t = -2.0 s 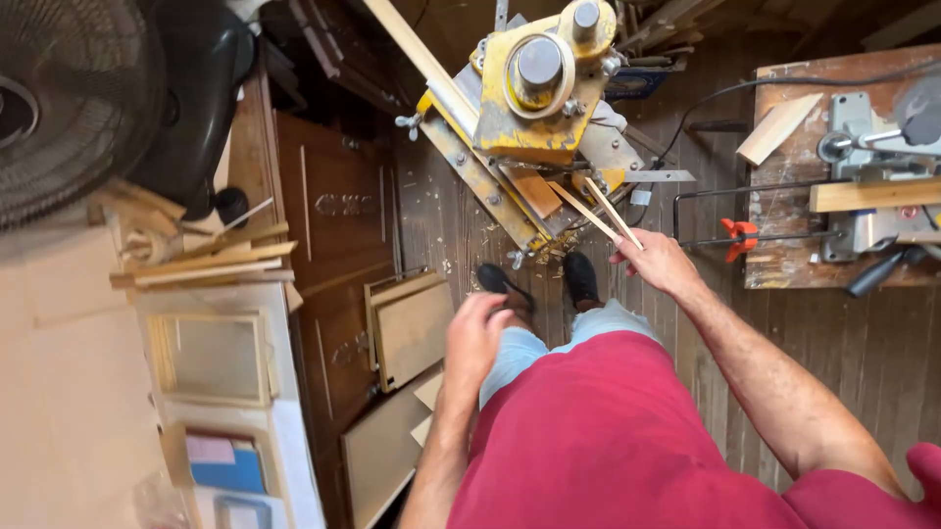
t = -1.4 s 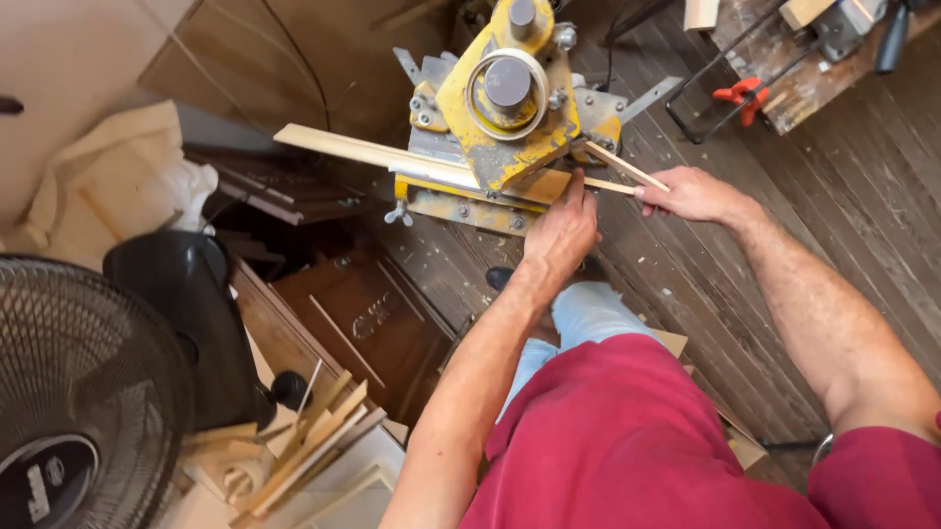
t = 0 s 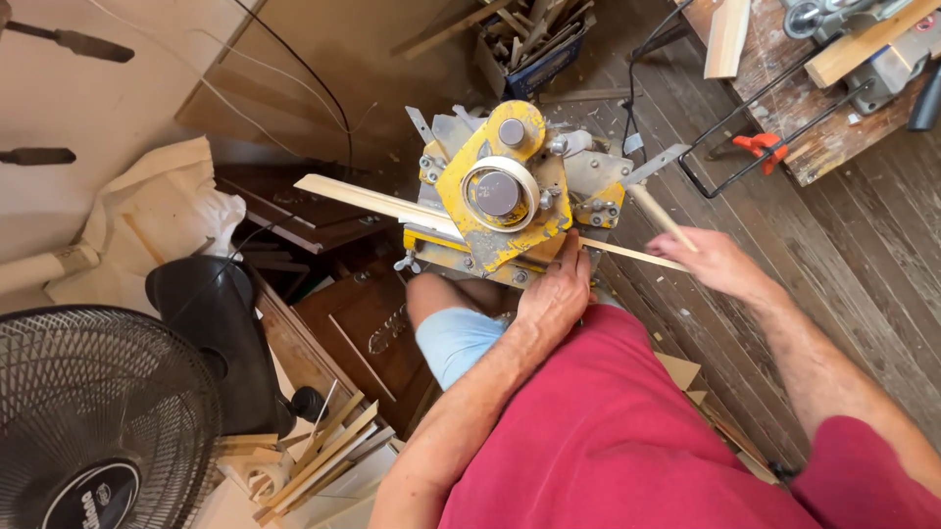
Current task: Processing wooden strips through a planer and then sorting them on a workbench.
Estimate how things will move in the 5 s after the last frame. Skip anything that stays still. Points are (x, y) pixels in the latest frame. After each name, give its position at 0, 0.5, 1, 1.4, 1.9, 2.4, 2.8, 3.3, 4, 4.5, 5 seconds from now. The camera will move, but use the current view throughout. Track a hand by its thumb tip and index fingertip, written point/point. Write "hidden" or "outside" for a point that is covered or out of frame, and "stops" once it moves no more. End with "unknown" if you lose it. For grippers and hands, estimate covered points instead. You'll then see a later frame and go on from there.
long thin wooden strip: (640, 256) (644, 258) (644, 258) (648, 260) (611, 312) (532, 335) (488, 379) (488, 410) (504, 387) (538, 351) (575, 340)
short thin wooden strip: (663, 219) (691, 245) (692, 247) (684, 252) (688, 337) (600, 363) (543, 383) hidden hidden hidden hidden
left hand: (594, 300)/(581, 250) (593, 296)/(578, 250) (597, 293)/(579, 252) (586, 299)/(590, 263) (508, 334)/(503, 304) (372, 340)/(345, 320) (420, 361)/(420, 339) (430, 361)/(423, 333) (434, 343)/(424, 320) (469, 324)/(463, 306) (468, 336)/(473, 329)
right hand: (663, 243)/(656, 246) (700, 269)/(694, 277) (697, 267)/(701, 284) (695, 275)/(697, 279) (697, 340)/(675, 316) (611, 372)/(593, 357) (545, 401)/(548, 417) (464, 391)/(485, 426) (475, 372)/(495, 392) (515, 373)/(540, 373) (515, 324)/(514, 322)

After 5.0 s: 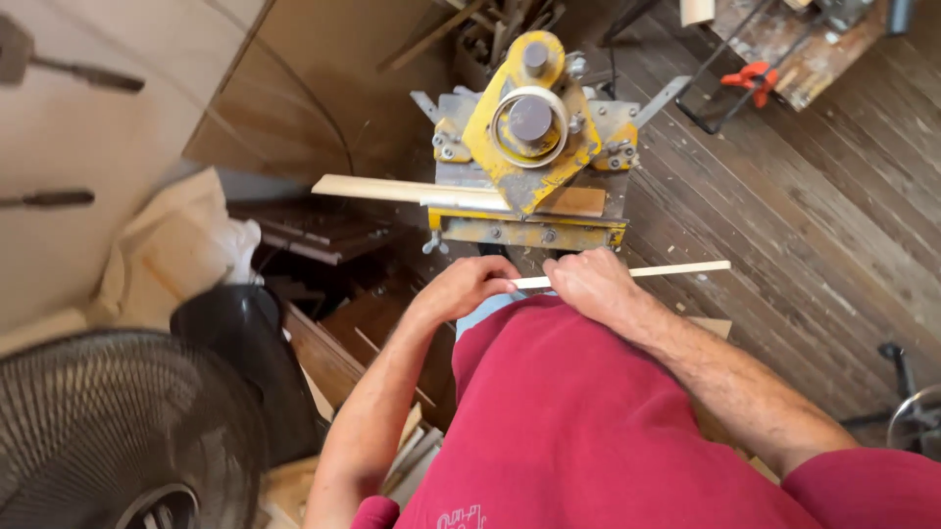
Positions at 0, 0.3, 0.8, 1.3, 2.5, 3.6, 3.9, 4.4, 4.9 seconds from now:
long thin wooden strip: (625, 273) (549, 219) (497, 202) stops
short thin wooden strip: hidden (480, 221) (467, 194) stops
left hand: (520, 286)/(522, 281) (440, 224)/(443, 213) (428, 200)/(429, 196) (430, 197)/(432, 196) (428, 196)/(427, 194) (432, 195)/(430, 190) (433, 193)/(431, 188) (431, 193)/(429, 189) (427, 193)/(426, 195)
right hand: (560, 275)/(557, 276) (574, 235)/(579, 220) (559, 208)/(568, 206) (556, 209)/(569, 211) (431, 219)/(442, 180) (428, 207)/(447, 192) (429, 216)/(447, 193) (426, 221)/(449, 196) (424, 222)/(447, 189)

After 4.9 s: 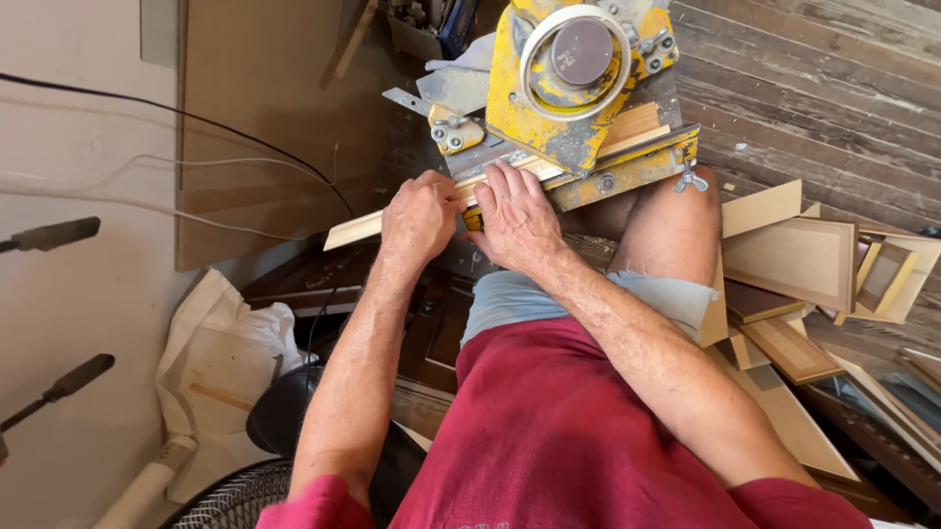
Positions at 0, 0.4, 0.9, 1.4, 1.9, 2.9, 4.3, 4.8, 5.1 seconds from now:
long thin wooden strip: (541, 175) (541, 173) (541, 170) (534, 175) (526, 171) (486, 172) (483, 177) (478, 174) (472, 179)
short thin wooden strip: (497, 185) (494, 184) (499, 183) (492, 187) (490, 183) (470, 179) (477, 181) (469, 179) (464, 184)
wooden strip offcut: hidden hidden hidden (628, 145) (628, 145) (628, 145) (733, 124) (698, 102) (698, 102)
left hand: (459, 204)/(456, 206) (458, 202)/(456, 206) (452, 199)/(443, 197) (457, 205)/(454, 203) (453, 212)/(450, 205) (431, 191)/(435, 187) stops
right hand: (468, 237)/(480, 190) (468, 237)/(480, 187) (470, 235)/(480, 189) (470, 237)/(479, 187) (454, 238)/(470, 198) (434, 213)/(451, 182) (794, 128)/(785, 153) (450, 239)/(439, 189) (448, 199)/(459, 179)

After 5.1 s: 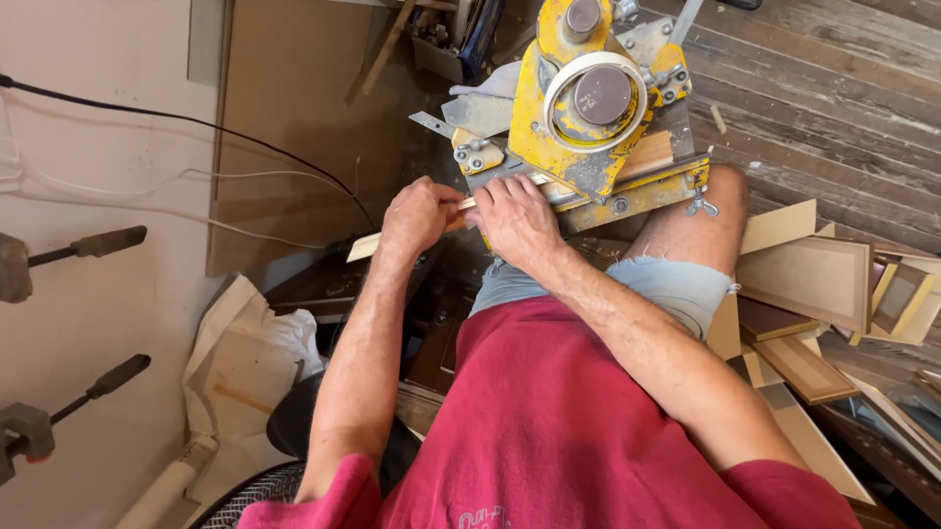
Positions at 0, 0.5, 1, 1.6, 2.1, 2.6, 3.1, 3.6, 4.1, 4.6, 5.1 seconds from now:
long thin wooden strip: (493, 195) (496, 195) (495, 192) (494, 192) (497, 193) (496, 193) (495, 193) (497, 191) (497, 194) (493, 195) (459, 208)
short thin wooden strip: (485, 200) (487, 200) (486, 197) (486, 196) (489, 197) (489, 197) (486, 197) (489, 197) (490, 198) (487, 200) (453, 213)
left hand: (457, 209)/(463, 201) (459, 208)/(462, 200) (459, 206)/(463, 199) (459, 206)/(463, 199) (462, 206)/(466, 199) (463, 206)/(467, 199) (463, 205)/(469, 200) (463, 208)/(469, 201) (463, 209)/(467, 204) (462, 210)/(466, 209) (414, 197)/(421, 184)
right hand: (469, 214)/(481, 195) (465, 246)/(479, 189) (468, 242)/(482, 190) (468, 243)/(484, 191) (470, 240)/(487, 191) (470, 241)/(488, 192) (468, 242)/(488, 193) (480, 200)/(487, 200) (486, 197)/(487, 197) (488, 193)/(489, 198) (495, 193)/(491, 196)

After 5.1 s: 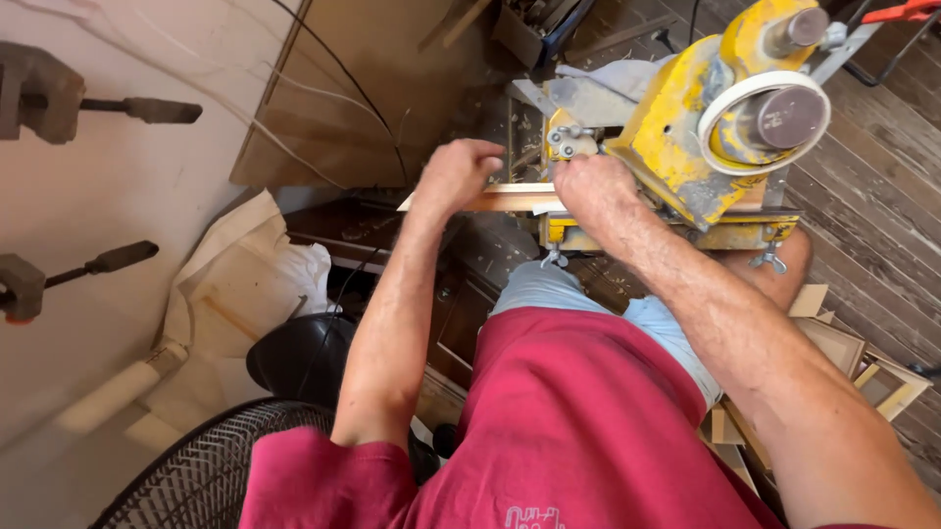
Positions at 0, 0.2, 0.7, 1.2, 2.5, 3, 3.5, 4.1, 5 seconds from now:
long thin wooden strip: (537, 188) (531, 187) (536, 186) (578, 184) (573, 181) (563, 178) (656, 281) outside outside
short thin wooden strip: (529, 191) (524, 191) (529, 189) hidden hidden hidden (658, 291) outside outside
left hand: (496, 163)/(504, 152) (488, 187)/(493, 182) (494, 185)/(499, 187) (547, 186)/(548, 191) (542, 176)/(542, 188) (533, 194)/(533, 194) (591, 289)/(611, 259) (853, 369)/(889, 333) outside
right hand: (580, 184)/(574, 186) (579, 184)/(575, 184) (579, 189)/(576, 186) (554, 184)/(554, 184) (543, 190)/(549, 185) (534, 189)/(546, 186) (614, 331)/(621, 302) (911, 355)/(867, 356) outside

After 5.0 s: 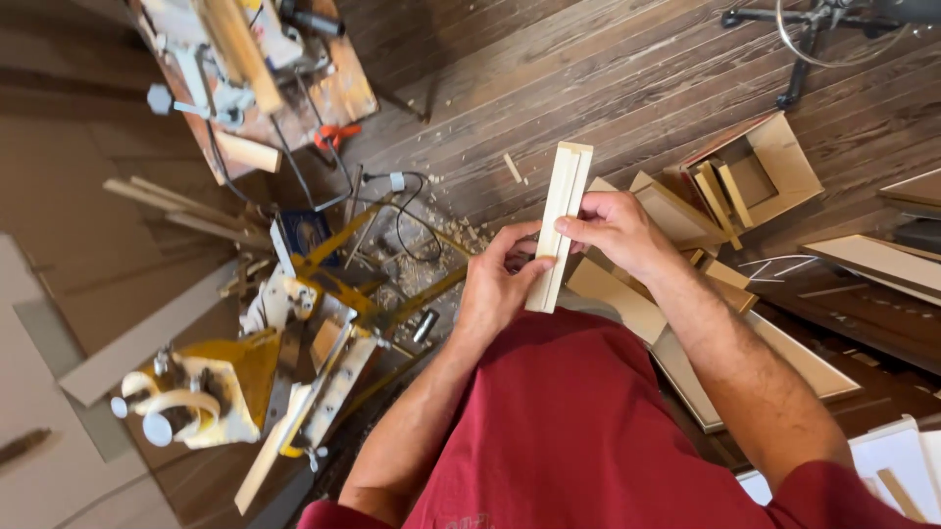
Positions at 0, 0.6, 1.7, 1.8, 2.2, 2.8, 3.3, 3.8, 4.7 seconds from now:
long thin wooden strip: (553, 226) outside outside outside outside outside outside outside hidden
short thin wooden strip: (568, 228) outside outside outside outside outside outside outside hidden
left hand: (555, 262)/(540, 223) outside outside outside outside outside outside outside outside
right hand: (554, 224)/(561, 230) outside outside outside outside outside outside outside outside

